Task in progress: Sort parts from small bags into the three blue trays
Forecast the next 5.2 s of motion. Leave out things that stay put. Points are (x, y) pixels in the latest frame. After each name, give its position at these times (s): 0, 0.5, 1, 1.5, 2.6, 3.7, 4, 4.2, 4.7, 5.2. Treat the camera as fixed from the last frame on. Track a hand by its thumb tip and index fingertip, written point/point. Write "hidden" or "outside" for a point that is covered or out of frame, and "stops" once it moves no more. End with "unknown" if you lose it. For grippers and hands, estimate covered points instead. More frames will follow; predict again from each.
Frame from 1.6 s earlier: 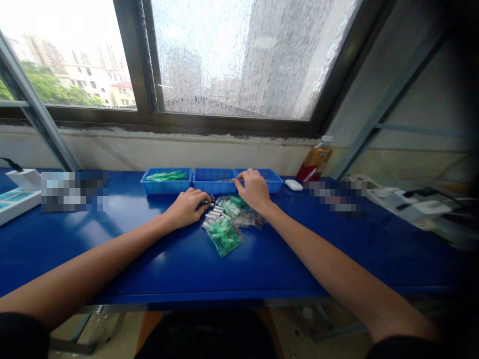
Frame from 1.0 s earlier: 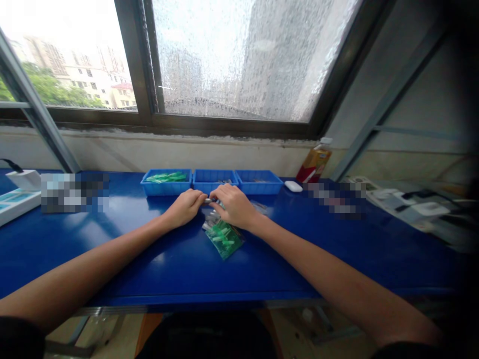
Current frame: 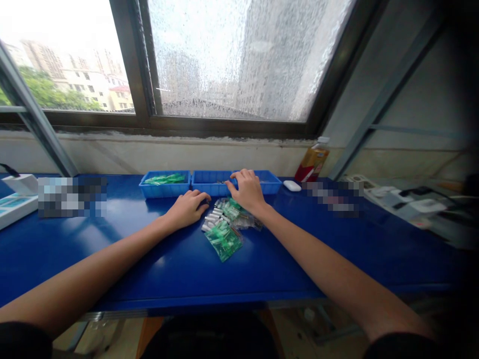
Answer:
small silver metal cylinder: hidden hidden hidden hidden hidden (205, 201) (208, 199) (207, 199) (223, 182) hidden
left hand: (208, 206)/(210, 201) (205, 198)/(205, 199) (207, 200)/(209, 198) (204, 194)/(204, 206) (208, 198)/(209, 195) (203, 196)/(200, 208) (206, 203)/(208, 200) (206, 202)/(207, 199) (213, 218)/(206, 223) (203, 194)/(201, 194)
right hand: (227, 181)/(230, 179) (210, 207)/(210, 201) (210, 202)/(212, 200) (210, 201)/(211, 201) (217, 192)/(216, 201) (208, 208)/(209, 201) (211, 201)/(213, 202) (210, 201)/(211, 201) (223, 184)/(226, 188) (217, 180)/(214, 196)

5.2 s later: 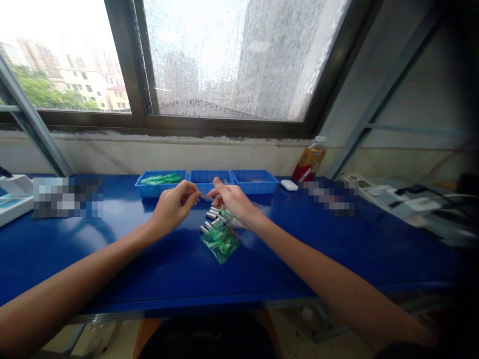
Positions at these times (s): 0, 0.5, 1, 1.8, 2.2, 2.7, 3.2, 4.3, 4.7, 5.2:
small silver metal cylinder: hidden hidden hidden (202, 210) (204, 200) (204, 199) hidden hidden hidden hidden
small silver metal cylinder: hidden hidden hidden hidden hidden hidden hidden (203, 199) (223, 180) hidden
left hand: (199, 194)/(196, 194) (199, 190)/(202, 206) (203, 203)/(205, 199) (201, 207)/(199, 212) (202, 205)/(202, 200) (199, 200)/(201, 208) (202, 219)/(205, 219) (198, 196)/(199, 203) (205, 217)/(211, 210) (201, 211)/(200, 213)
right hand: (212, 179)/(210, 196) (208, 199)/(204, 203) (216, 190)/(215, 191) (204, 215)/(200, 208) (207, 201)/(207, 204) (208, 201)/(208, 199) (223, 185)/(227, 181) (203, 206)/(204, 198) (223, 182)/(226, 184) (209, 198)/(213, 194)

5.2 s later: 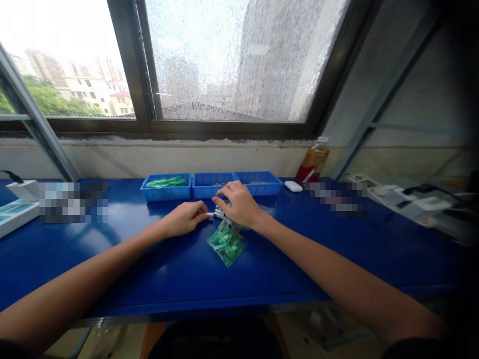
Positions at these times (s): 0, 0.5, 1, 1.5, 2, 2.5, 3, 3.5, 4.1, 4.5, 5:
small silver metal cylinder: (210, 214) (209, 202) (214, 193) hidden hidden hidden hidden hidden hidden hidden hidden
small silver metal cylinder: hidden hidden hidden (217, 212) (208, 205) (213, 201) (212, 198) (220, 191) hidden hidden hidden
small silver metal cylinder: hidden hidden hidden hidden hidden hidden hidden hidden (214, 212) (207, 204) (209, 200)
left hand: (207, 214)/(206, 216) (208, 205)/(208, 200) (214, 208)/(215, 212) (210, 208)/(210, 210) (206, 199)/(207, 203) (211, 206)/(211, 203) (210, 200)/(210, 201) (216, 213)/(217, 208) (212, 209)/(209, 212) (205, 197)/(202, 211) (210, 205)/(210, 198)
right hand: (214, 201)/(218, 197) (211, 203)/(213, 205) (216, 193)/(219, 195) (223, 192)/(226, 186) (210, 206)/(211, 205) (217, 200)/(216, 202) (214, 198)/(217, 201) (224, 188)/(226, 192) (218, 199)/(222, 194) (212, 209)/(212, 205) (213, 203)/(214, 205)

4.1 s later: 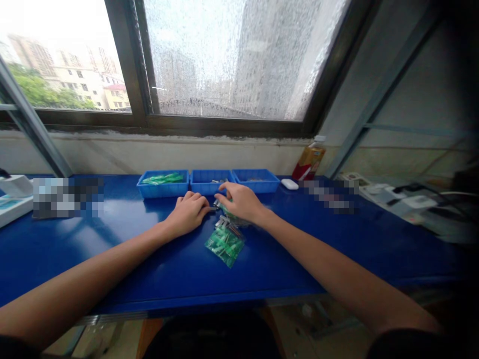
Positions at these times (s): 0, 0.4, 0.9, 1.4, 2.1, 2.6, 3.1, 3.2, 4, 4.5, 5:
clear bag of green plastic parts: (225, 245) (225, 245) (225, 245) (225, 245) (225, 245) (225, 245) (225, 245) (225, 245) (207, 197) (214, 190) (209, 193)
small silver metal cylinder: (213, 208) (206, 200) (208, 196) (211, 193) hidden hidden hidden hidden hidden hidden hidden
small silver metal cylinder: hidden hidden hidden hidden (210, 206) (209, 201) (210, 198) (210, 199) (218, 181) hidden hidden
left hand: (211, 206)/(207, 209) (203, 193)/(201, 208) (209, 201)/(209, 194) (210, 200)/(210, 209) (207, 207)/(205, 207) (205, 196)/(205, 208) (207, 197)/(208, 202) (208, 196)/(207, 205) (206, 199)/(206, 197) stops
right hand: (217, 196)/(220, 190) (211, 206)/(211, 202) (212, 199)/(213, 202) (215, 194)/(218, 196) (226, 193)/(228, 200) (213, 203)/(214, 202) (211, 203)/(211, 199) (211, 203)/(211, 200) (224, 180)/(226, 187) (218, 194)/(218, 191) (212, 190)/(211, 200)

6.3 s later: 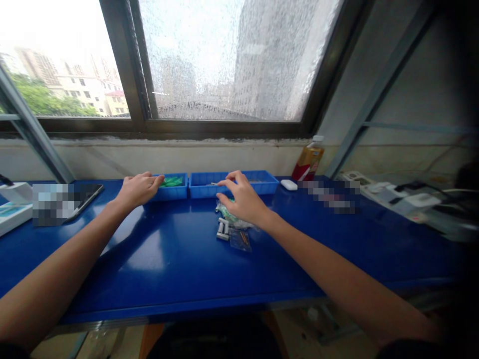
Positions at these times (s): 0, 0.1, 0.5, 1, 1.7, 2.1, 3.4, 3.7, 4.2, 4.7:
clear bag of pale green parts: (228, 213) (228, 213) (228, 213) (228, 213) (229, 210) (227, 209) (207, 196) (201, 194) (156, 175) hidden
left hand: (163, 178)/(162, 184) (164, 178)/(162, 184) (161, 175)/(157, 185) (171, 187)/(169, 188) (205, 216)/(206, 208) (203, 217)/(206, 211) (205, 200)/(206, 206) (198, 193)/(199, 201) (152, 173)/(152, 174) (185, 191)/(182, 186)
right hand: (220, 194)/(218, 185) (219, 195)/(217, 186) (223, 193)/(222, 186) (224, 205)/(223, 202) (223, 223)/(221, 204) (222, 213)/(229, 209) (211, 195)/(209, 200) (213, 201)/(201, 198) (234, 189)/(220, 183) (231, 206)/(235, 202)

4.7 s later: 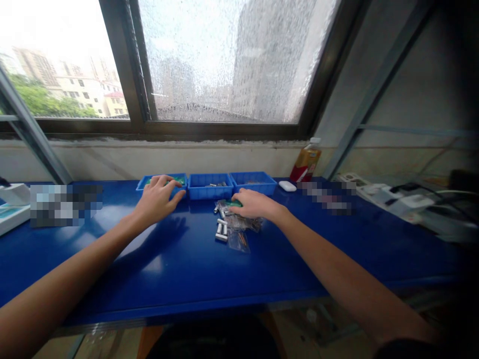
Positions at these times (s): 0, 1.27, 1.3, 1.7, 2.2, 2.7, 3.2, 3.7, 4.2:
clear bag of dark green parts: (235, 204) (199, 196) (198, 197) (204, 196) (198, 197) (211, 194) (200, 194) (196, 196) (153, 172)
left hand: (184, 192)/(181, 188) (198, 190)/(205, 203) (196, 188)/(204, 202) (197, 200)/(202, 196) (195, 188)/(201, 203) (206, 207)/(207, 207) (196, 196)/(197, 196) (197, 190)/(202, 205) (148, 171)/(147, 166)
right hand: (230, 207)/(233, 203) (214, 200)/(201, 195) (214, 201)/(200, 194) (210, 190)/(204, 204) (208, 202)/(201, 195) (210, 191)/(205, 201) (212, 200)/(202, 197) (212, 201)/(197, 195) (215, 199)/(206, 188)

